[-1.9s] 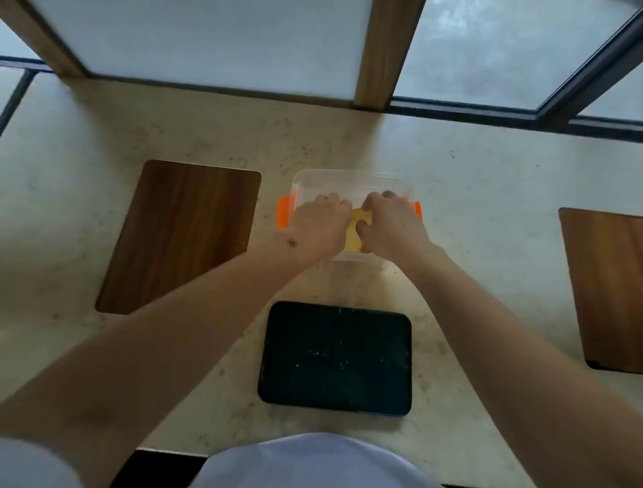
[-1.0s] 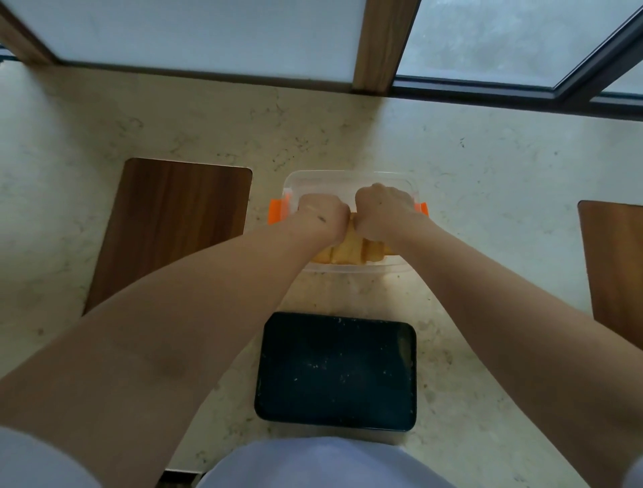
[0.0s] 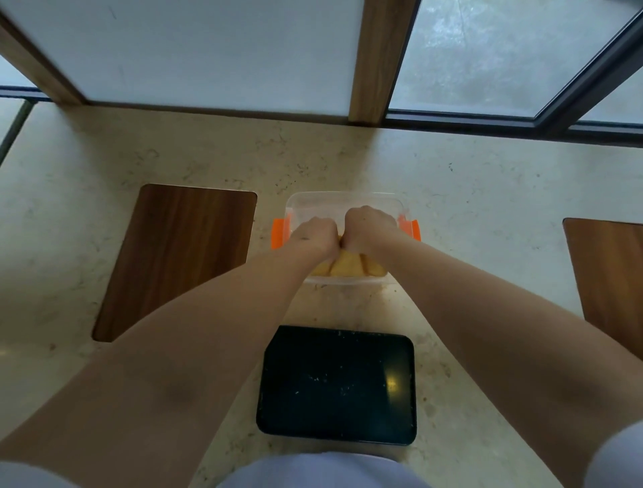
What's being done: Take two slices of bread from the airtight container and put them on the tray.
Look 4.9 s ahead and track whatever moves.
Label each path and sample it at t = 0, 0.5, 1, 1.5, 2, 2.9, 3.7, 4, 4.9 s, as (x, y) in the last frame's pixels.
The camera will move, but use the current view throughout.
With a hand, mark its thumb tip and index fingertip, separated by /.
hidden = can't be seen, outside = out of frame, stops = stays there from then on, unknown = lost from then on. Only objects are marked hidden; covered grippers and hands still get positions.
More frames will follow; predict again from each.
slice of bread: (374, 261) (375, 232) (367, 371) (329, 390) (306, 362) (294, 356) (297, 352) stops
slice of bread: (323, 265) (326, 239) (269, 365) (255, 401) (233, 393) (240, 396) (261, 389) (288, 400) (290, 407)
left hand: (323, 244)/(327, 252) (318, 231)/(320, 224) (260, 366)/(246, 355) (248, 407)/(243, 387) (222, 401)/(215, 380) (231, 400)/(228, 379) (254, 405)/(238, 369) (263, 402)/(261, 387) (252, 426)/(263, 424)
right hand: (352, 239)/(356, 242) (379, 219)/(380, 213) (377, 381)/(372, 372) (337, 392)/(342, 388) (303, 384)/(305, 381) (288, 386)/(287, 382) (281, 407)/(280, 407) (309, 410)/(318, 397) (313, 414)/(318, 392)

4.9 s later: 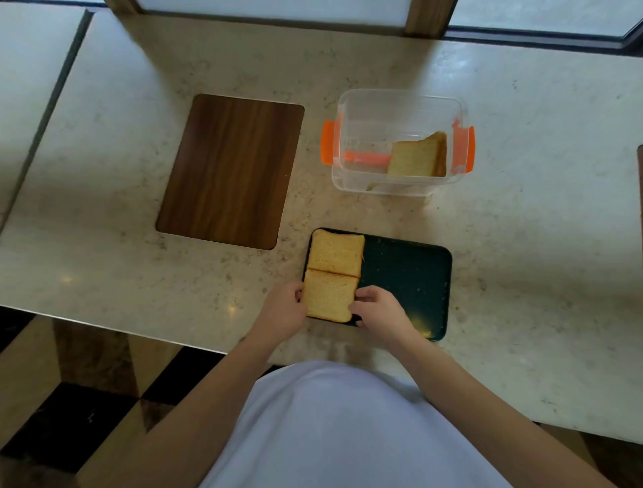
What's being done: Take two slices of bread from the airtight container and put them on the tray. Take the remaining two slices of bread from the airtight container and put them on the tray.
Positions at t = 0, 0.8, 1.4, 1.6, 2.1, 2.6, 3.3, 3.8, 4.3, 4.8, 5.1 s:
slice of bread: (440, 153) (440, 153) (440, 153) (440, 153) (440, 162) (432, 160) (430, 159) (433, 123) (440, 123) (427, 142) (442, 125)
slice of bread: (413, 158) (413, 158) (413, 158) (413, 158) (417, 167) (412, 166) (406, 166) (392, 172) (390, 172) (379, 176) (388, 149)
left hand: (295, 306)/(306, 302) (329, 323)/(342, 285) (347, 299)/(345, 288) (367, 181)/(359, 195) (424, 162)/(402, 161) (434, 170)/(412, 147) (420, 137)/(405, 151) (396, 139)/(392, 130) (377, 157)/(373, 141) (396, 164)/(375, 152) (403, 128)/(395, 136)
right hand: (350, 305)/(355, 291) (358, 335)/(348, 298) (364, 299)/(356, 292) (411, 210)/(425, 220) (426, 137)/(429, 142) (419, 138)/(425, 144) (424, 139)/(428, 141) (446, 123)/(452, 123) (458, 124)/(457, 126) (430, 137)/(436, 137) (439, 105)/(451, 121)

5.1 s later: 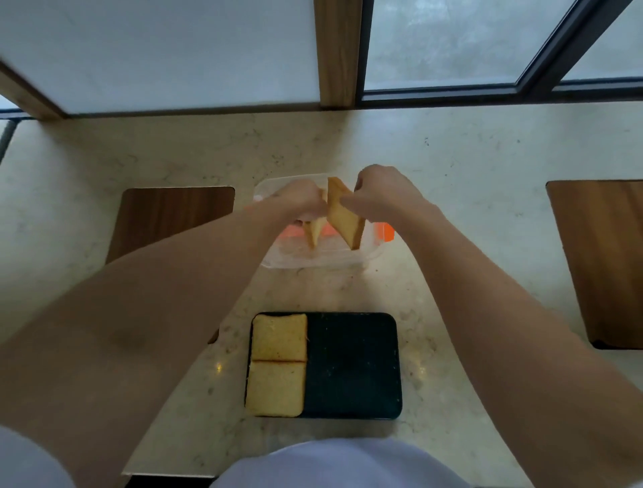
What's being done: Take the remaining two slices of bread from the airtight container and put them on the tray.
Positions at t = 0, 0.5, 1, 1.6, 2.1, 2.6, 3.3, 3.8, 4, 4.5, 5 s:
slice of bread: (346, 212) (365, 250) (354, 331) (370, 369) (366, 342) stops
slice of bread: (313, 225) (303, 254) (300, 352) (294, 377) (301, 370) (308, 371) (316, 384) (342, 379) (356, 389) (364, 405) (366, 402)
left hand: (321, 207)/(315, 216) (314, 261)/(306, 238) (311, 337)/(315, 315) (289, 366)/(284, 353) (295, 362)/(292, 348) (305, 360)/(304, 348) (311, 374)/(309, 361) (340, 382)/(317, 337) (334, 372)/(329, 363) (341, 397)/(335, 388) (345, 411)/(334, 375)
right hand: (342, 191)/(358, 202) (385, 260)/(379, 252) (363, 345)/(363, 325) (375, 381)/(375, 378) (361, 352)/(361, 352) (363, 358)/(364, 358) (364, 367)/(355, 371) (362, 390)/(359, 377) (377, 382)/(376, 372) (395, 392)/(392, 379) (399, 397)/(393, 374)

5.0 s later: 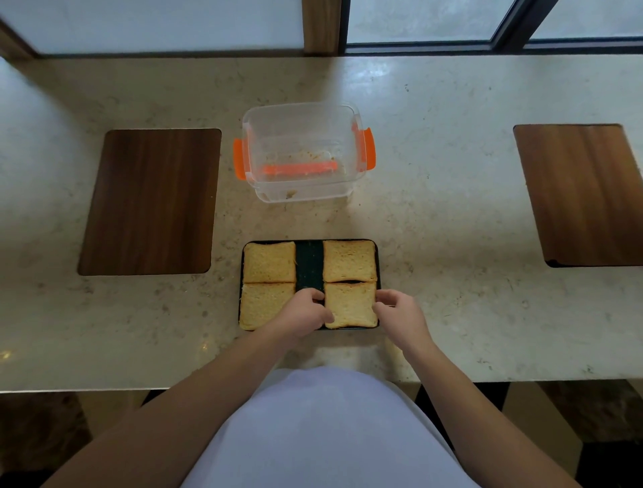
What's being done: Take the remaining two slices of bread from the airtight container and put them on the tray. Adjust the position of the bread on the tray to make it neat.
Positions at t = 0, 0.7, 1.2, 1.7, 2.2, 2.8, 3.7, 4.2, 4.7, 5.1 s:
left hand: (332, 320)/(322, 295) (336, 297)/(322, 275) (242, 273)/(244, 264) (251, 267)/(251, 262) (267, 261)/(255, 260) (253, 266)/(255, 262) (238, 308)/(233, 309) (255, 307)/(254, 306) (255, 288)/(248, 291) (261, 276)/(251, 280)
right hand: (380, 306)/(375, 291) (373, 292)/(373, 277) (293, 271)/(298, 257) (294, 264)/(304, 251) (292, 264)/(305, 253) (300, 267)/(310, 253) (286, 308)/(296, 298) (296, 306)/(305, 298) (301, 289)/(316, 276) (293, 284)/(307, 280)

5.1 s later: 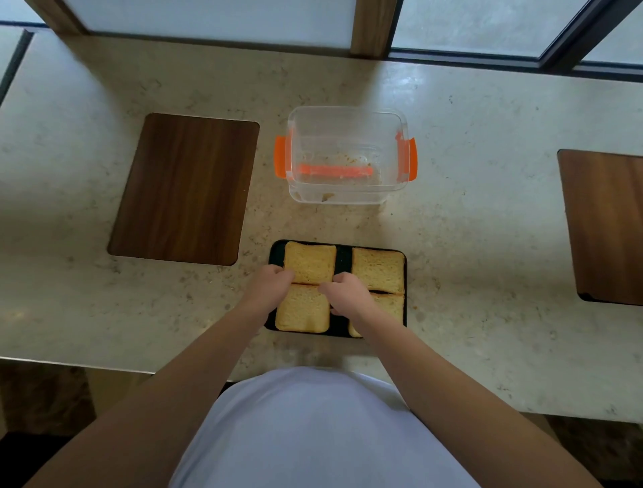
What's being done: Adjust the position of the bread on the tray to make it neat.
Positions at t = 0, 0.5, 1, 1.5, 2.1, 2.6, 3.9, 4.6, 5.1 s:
slice of bread: (384, 312) (384, 312) (384, 312) (384, 312) (384, 312) (384, 312) (369, 315) stops
left hand: (290, 276)/(280, 280) (288, 277)/(278, 281) (299, 267)/(297, 258) (363, 274)/(349, 262) (360, 272)/(356, 274) (356, 272)/(349, 273) (356, 308)/(350, 312) (359, 287)/(336, 276) (361, 283)/(337, 275)
right hand: (321, 288)/(333, 285) (320, 285)/(331, 275) (329, 282)/(341, 280) (390, 282)/(406, 271) (386, 279)/(398, 274) (381, 279)/(391, 273) (383, 313)/(391, 307) (384, 290)/(394, 281) (383, 289)/(390, 287)

